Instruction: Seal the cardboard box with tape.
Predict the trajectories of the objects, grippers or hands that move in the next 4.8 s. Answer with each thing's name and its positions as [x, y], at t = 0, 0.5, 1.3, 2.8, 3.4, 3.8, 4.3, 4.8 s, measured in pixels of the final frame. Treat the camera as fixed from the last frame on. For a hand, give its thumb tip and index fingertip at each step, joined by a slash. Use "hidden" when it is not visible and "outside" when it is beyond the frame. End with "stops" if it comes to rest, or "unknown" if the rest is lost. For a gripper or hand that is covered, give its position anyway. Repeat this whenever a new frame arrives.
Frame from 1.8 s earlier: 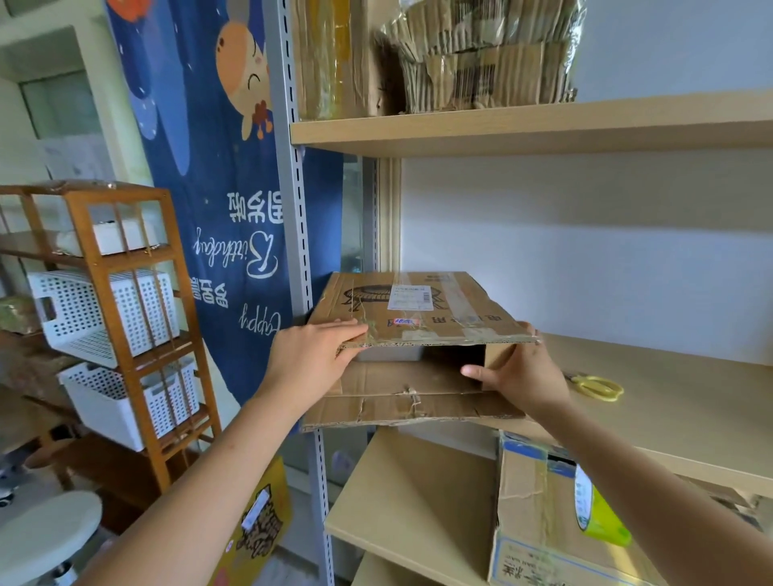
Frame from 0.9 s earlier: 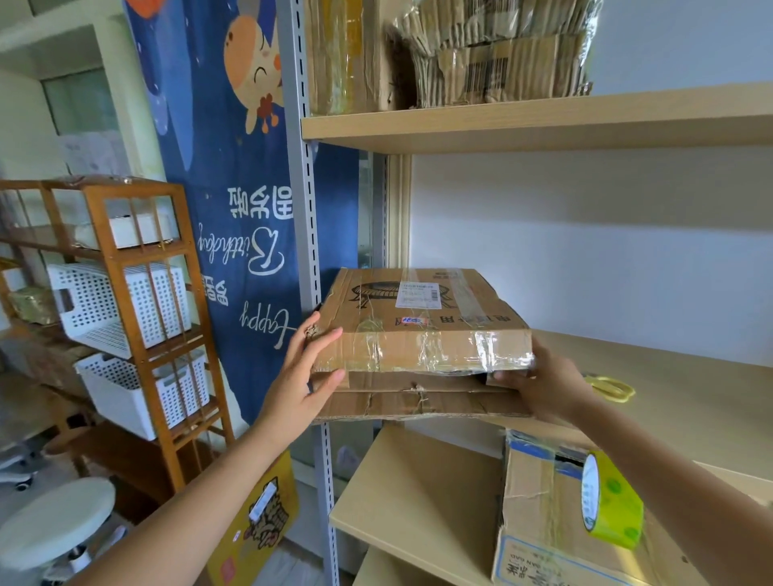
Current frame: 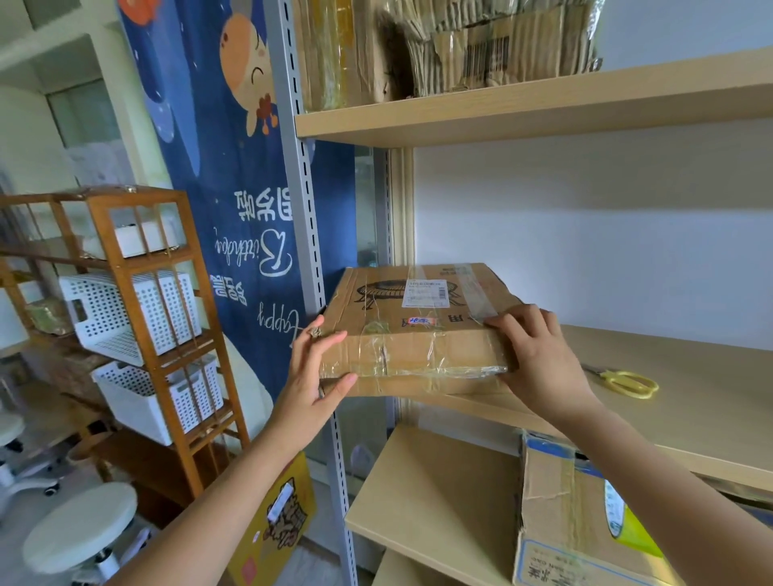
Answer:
flat cardboard box with white label: [417, 326] [423, 328] [458, 320] stops
yellow-green tape roll: [628, 520] [628, 520] [628, 520] [637, 499] [608, 456] [566, 409] [515, 395] [492, 387]
left hand: [357, 371]/[346, 330] [356, 370]/[321, 326] [388, 346]/[369, 325] [641, 458]/[634, 493] [655, 464]/[640, 503] [598, 432]/[557, 437] [560, 415]/[524, 423] [538, 403]/[507, 408]
right hand: [498, 371]/[490, 322] [492, 371]/[504, 320] [517, 362]/[553, 344] [666, 448]/[653, 468] [615, 420]/[602, 429] [606, 385]/[603, 376] [593, 367]/[589, 365] [608, 344]/[618, 338]

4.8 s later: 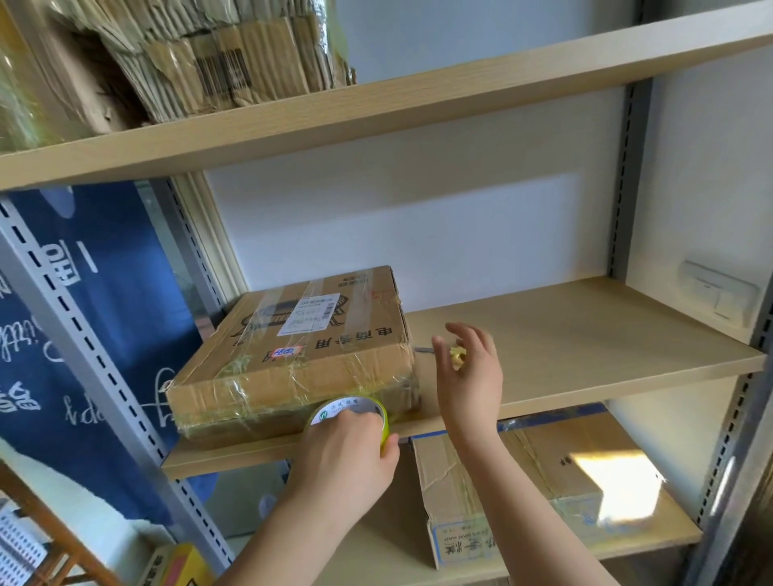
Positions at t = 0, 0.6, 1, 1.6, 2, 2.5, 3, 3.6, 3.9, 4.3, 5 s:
flat cardboard box with white label: [300, 350] [300, 344] [293, 349] [307, 345] [363, 342] [361, 343] [362, 342] [354, 339] [362, 340] [353, 344] [364, 337]
yellow-green tape roll: [351, 420] [309, 420] [205, 425] [219, 441] [193, 455] [183, 428] [209, 407] [200, 398] [219, 380] [205, 429] [218, 419]
left hand: [397, 418]/[372, 435] [348, 432]/[324, 427] [257, 418]/[219, 450] [248, 450]/[224, 460] [244, 448]/[198, 486] [239, 430]/[207, 444] [245, 427]/[242, 419] [227, 423]/[227, 428] [245, 399]/[243, 404] [231, 358]/[217, 383] [391, 322]/[390, 316]
right hand: [440, 333]/[447, 323] [380, 329]/[391, 336] [368, 327]/[378, 339] [317, 342]/[334, 348] [384, 332]/[401, 337] [385, 331]/[400, 338] [381, 334]/[397, 341] [243, 410]/[253, 366] [257, 400]/[265, 370] [273, 381]/[290, 359] [528, 357]/[513, 359]

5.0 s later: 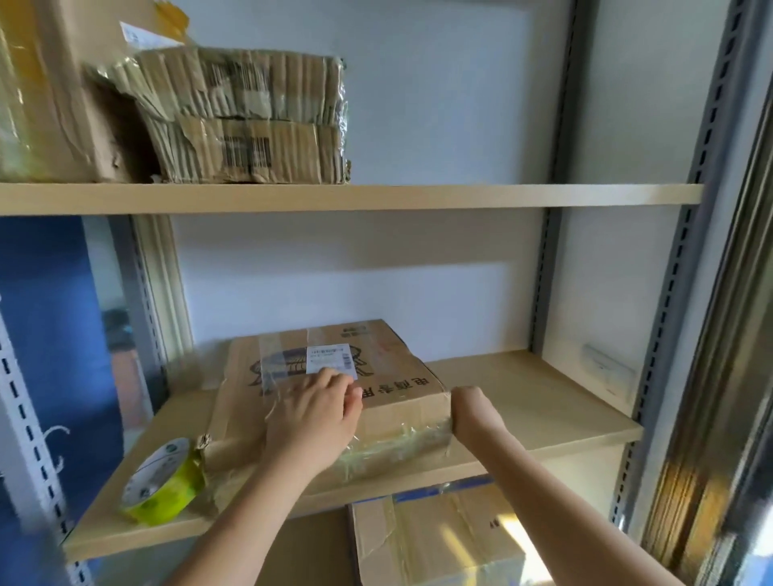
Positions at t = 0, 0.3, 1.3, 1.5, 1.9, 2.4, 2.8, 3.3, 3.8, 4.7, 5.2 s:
flat cardboard box with white label: [329, 396] [334, 400] [348, 412] [354, 412] [348, 409] stops
yellow-green tape roll: [164, 481] [164, 481] [238, 504] [209, 473] [225, 472] [221, 467] [199, 483] [173, 504] [90, 543] outside outside
yellow-handled scissors: hidden [478, 427] [216, 381] [228, 387] [197, 459] [220, 562] [221, 532] [208, 539] [197, 461] stops
left hand: [357, 384]/[353, 377] [371, 380]/[370, 376] [254, 507]/[254, 491] [235, 483]/[248, 468] [231, 473]/[236, 484] [228, 471]/[233, 475] [217, 469]/[206, 485] [189, 480]/[194, 486] [90, 484]/[104, 491] [37, 570]/[64, 552] outside/[86, 565]
right hand: [471, 422]/[458, 423] [489, 422]/[494, 418] [251, 386]/[266, 411] [260, 392]/[276, 411] [193, 490]/[196, 496] [188, 561]/outside [194, 528]/[201, 580] [163, 556]/outside [159, 488]/[195, 484] [31, 534]/[49, 533] [83, 546]/[75, 551]

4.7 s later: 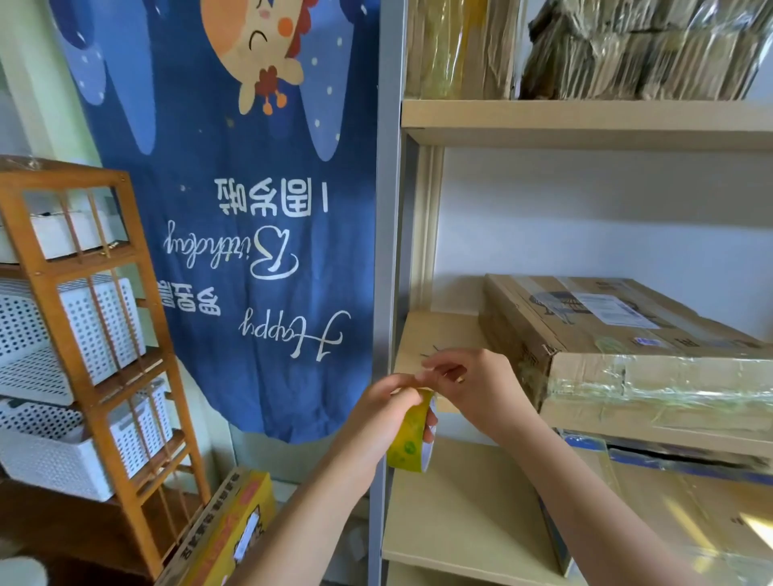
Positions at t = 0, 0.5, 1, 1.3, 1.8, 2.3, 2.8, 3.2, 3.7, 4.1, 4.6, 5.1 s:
flat cardboard box with white label: [622, 353] [622, 353] [622, 353] [622, 353] [622, 353] [623, 345] [628, 340] [643, 341] [645, 343] [652, 343] [648, 344] [676, 321]
yellow-green tape roll: [412, 433] [414, 442] [425, 446] [427, 438] [433, 426] [432, 433] stops
left hand: [417, 395]/[432, 390] [425, 424]/[439, 405] [430, 408]/[433, 417] [434, 399]/[425, 410] [439, 415]/[441, 403] [575, 378]/[572, 382] [560, 355]/[516, 338] [590, 315]/[581, 291] [587, 323]/[576, 308] [580, 320]/[535, 306] [580, 320]/[564, 334] [632, 305]/[578, 292]
right hand: [418, 370]/[422, 374] [427, 393]/[423, 394] [450, 376]/[435, 379] [428, 371]/[444, 350] [450, 357]/[460, 370] [658, 324]/[658, 328] [772, 330]/[764, 351] [756, 317]/[749, 332] outside/[763, 324] outside outside outside

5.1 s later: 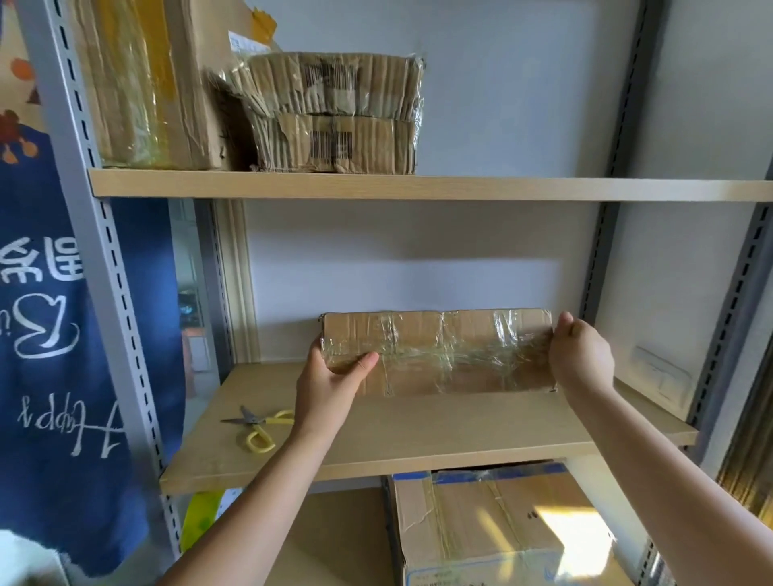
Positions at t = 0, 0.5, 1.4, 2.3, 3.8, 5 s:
flat cardboard box with white label: [437, 353] [413, 310] [426, 311] [423, 366] [429, 374] [429, 374]
yellow-green tape roll: [208, 515] [208, 515] [208, 515] [208, 515] [191, 545] [275, 516]
left hand: [378, 350]/[344, 340] [418, 344]/[418, 281] [423, 339]/[440, 271] [402, 386]/[400, 355] [190, 486]/[203, 496] [278, 469]/[286, 466]
right hand: [573, 313]/[560, 339] [541, 294]/[533, 305] [516, 352]/[501, 307] [437, 430]/[430, 429] [221, 484]/[234, 509] [293, 429]/[292, 445]

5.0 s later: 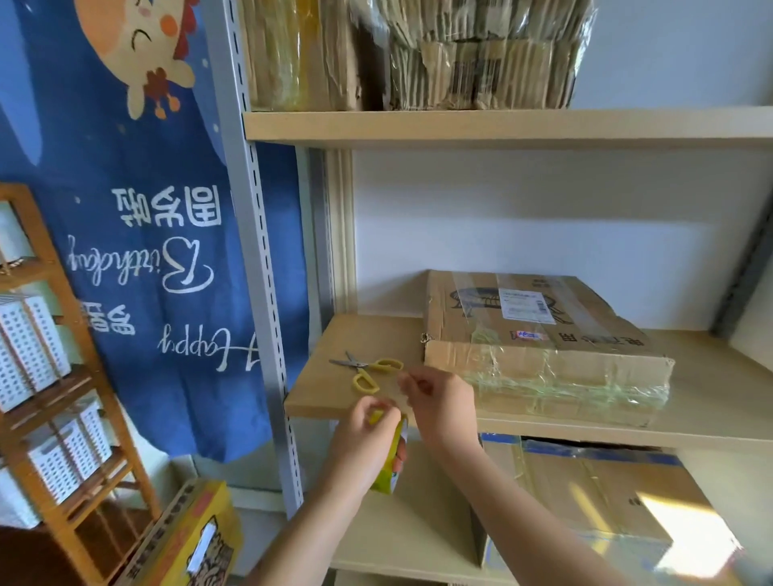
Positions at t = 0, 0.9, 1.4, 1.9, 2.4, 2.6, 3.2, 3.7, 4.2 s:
flat cardboard box with white label: [537, 342] [537, 342] [537, 342] [537, 342] [537, 342] [539, 344] [545, 358] [555, 373] [597, 301]
yellow-green tape roll: [389, 452] [452, 436] [500, 406] [495, 401] [498, 426] [499, 430] [485, 481] [480, 476] [555, 357]
left hand: [393, 411]/[399, 409] [468, 420]/[454, 379] [511, 399]/[499, 368] [505, 376]/[514, 390] [510, 402]/[515, 425] [510, 421]/[519, 443] [497, 472]/[502, 499] [509, 465]/[493, 478] [565, 343]/[575, 330]
right hand: [403, 377]/[401, 391] [461, 364]/[454, 368] [504, 327]/[499, 335] [490, 325]/[489, 333] [507, 345]/[480, 336] [501, 351]/[480, 328] [482, 394]/[478, 354] [488, 400]/[480, 368] [510, 191]/[510, 195]

